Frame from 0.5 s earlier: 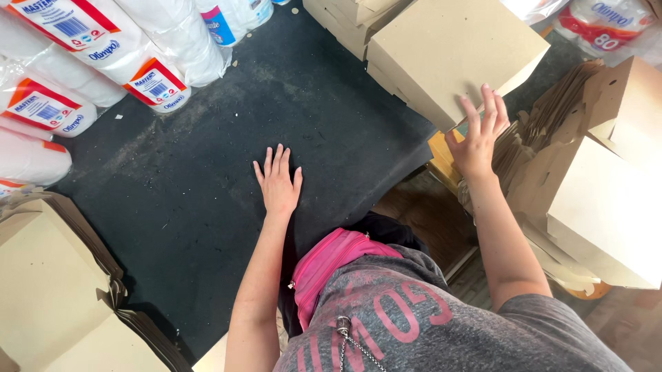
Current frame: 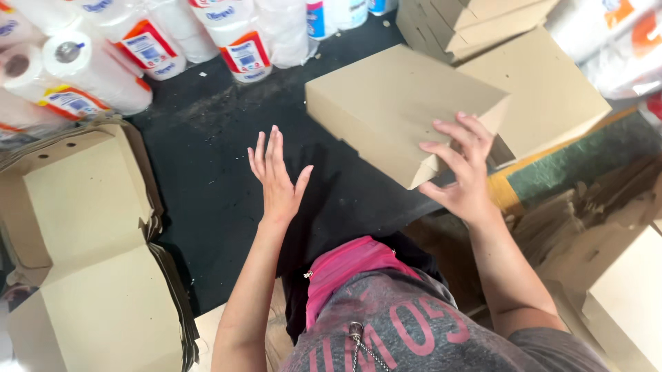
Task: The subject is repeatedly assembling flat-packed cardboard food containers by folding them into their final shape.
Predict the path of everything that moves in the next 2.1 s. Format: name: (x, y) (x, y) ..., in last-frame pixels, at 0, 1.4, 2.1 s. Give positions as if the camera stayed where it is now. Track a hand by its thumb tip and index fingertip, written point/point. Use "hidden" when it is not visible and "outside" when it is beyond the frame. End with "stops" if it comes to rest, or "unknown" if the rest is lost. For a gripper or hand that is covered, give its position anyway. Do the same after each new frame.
brown cardboard clamshell box: (403, 111) (283, 137) (278, 131)
left hand: (313, 163)/(278, 131) (301, 177)/(292, 159) (243, 174)/(233, 159)
right hand: (408, 181)/(420, 141) (340, 148)/(325, 113) (331, 128)/(335, 99)

